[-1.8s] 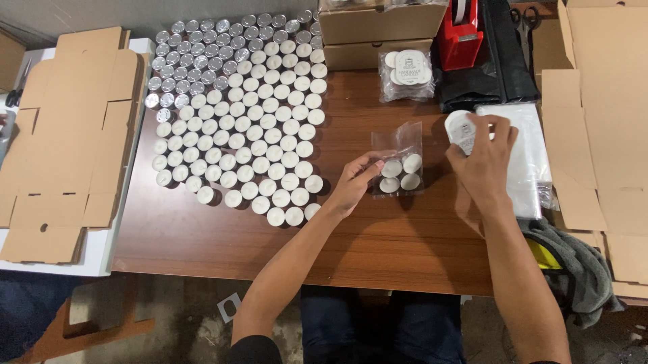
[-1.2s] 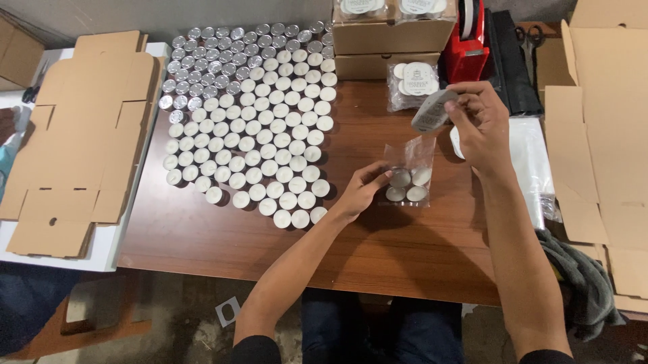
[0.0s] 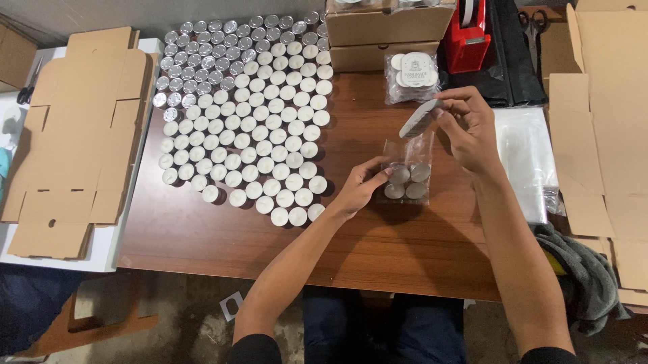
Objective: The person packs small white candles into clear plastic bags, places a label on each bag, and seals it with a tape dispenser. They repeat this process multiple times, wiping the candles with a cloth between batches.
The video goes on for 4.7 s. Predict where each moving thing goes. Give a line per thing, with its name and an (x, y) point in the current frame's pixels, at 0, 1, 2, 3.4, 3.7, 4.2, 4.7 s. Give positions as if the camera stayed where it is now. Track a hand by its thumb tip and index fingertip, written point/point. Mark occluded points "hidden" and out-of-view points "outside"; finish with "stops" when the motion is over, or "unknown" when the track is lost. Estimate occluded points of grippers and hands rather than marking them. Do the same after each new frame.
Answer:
white printed label: (418, 119) (409, 130) (407, 155) (406, 169) (406, 173) (407, 179) (408, 183)
right hand: (435, 108)/(437, 95) (426, 117)/(422, 108) (416, 137)/(408, 134) (410, 131)/(412, 153) (399, 138)/(423, 162) (396, 146)/(416, 166) (396, 153)/(413, 165)

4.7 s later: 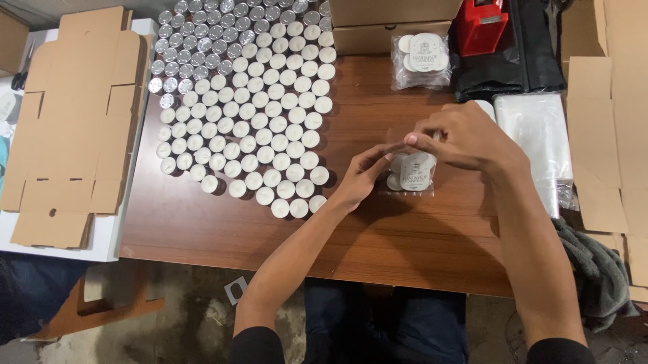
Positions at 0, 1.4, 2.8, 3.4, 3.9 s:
clear plastic bag of four white candles: (410, 170) (413, 155) (415, 166) stops
left hand: (395, 152)/(407, 141) (387, 149)/(388, 147) (387, 166)/(390, 170) (406, 177)/(409, 162) (413, 163)/(406, 150)
right hand: (404, 139)/(421, 152) (440, 145)/(440, 150) (423, 175)/(433, 157) (429, 179)/(431, 162) (422, 161)/(426, 152)

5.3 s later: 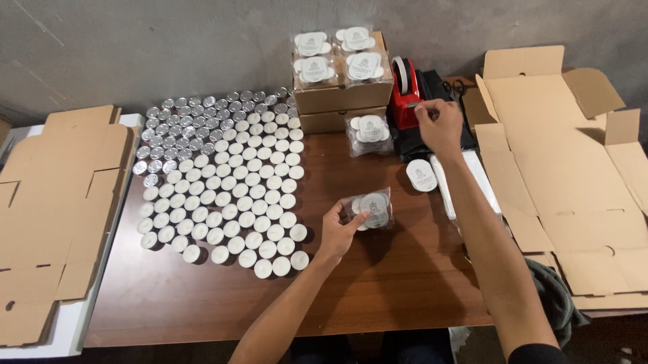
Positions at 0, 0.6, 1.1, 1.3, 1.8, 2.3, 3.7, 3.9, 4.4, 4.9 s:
left hand: (370, 212)/(362, 203) (371, 208)/(363, 201) (370, 209)/(361, 201) (368, 209)/(359, 200) (367, 210)/(359, 199) (366, 212)/(358, 200) (368, 221)/(378, 222) (368, 221)/(379, 223) (373, 221)/(377, 224) (372, 227)/(378, 224)
right hand: (416, 109)/(420, 107) (408, 95)/(412, 96) (410, 89)/(411, 94) (415, 101)/(414, 106) (413, 109)/(412, 113) (409, 113)/(407, 110) (394, 189)/(369, 191) (389, 194)/(370, 213) (385, 200)/(366, 202) (395, 224)/(375, 211)

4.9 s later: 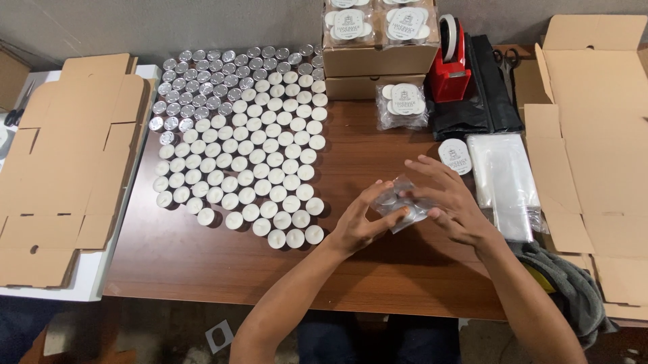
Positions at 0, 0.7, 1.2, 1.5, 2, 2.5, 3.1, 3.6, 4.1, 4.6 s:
clear plastic bag of four white candles: (402, 204) (398, 185) (362, 141) (359, 124) (359, 120) (358, 107) stops
white printed label: hidden (403, 183) (368, 140) (363, 120) (362, 117) (361, 105) stops
gray and yellow cloth: (567, 286) (567, 286) (567, 286) (567, 286) (567, 286) (567, 286) (567, 286) (567, 286) (564, 287) (517, 280)
left hand: (399, 214)/(406, 211) (395, 189)/(391, 186) (360, 144)/(353, 143) (356, 124)/(348, 132) (361, 139)/(354, 132) (356, 126)/(356, 122) (392, 193)/(384, 188) (391, 204)/(386, 198) (390, 203)/(387, 205) (388, 200)/(386, 199)
right hand: (427, 216)/(403, 197) (406, 186)/(408, 173) (413, 182)/(420, 166) (407, 184)/(410, 168) (404, 187)/(407, 174) (399, 192)/(401, 178) (401, 196)/(400, 191) (423, 222)/(429, 213) (505, 265)/(513, 255) (502, 221)/(493, 210)

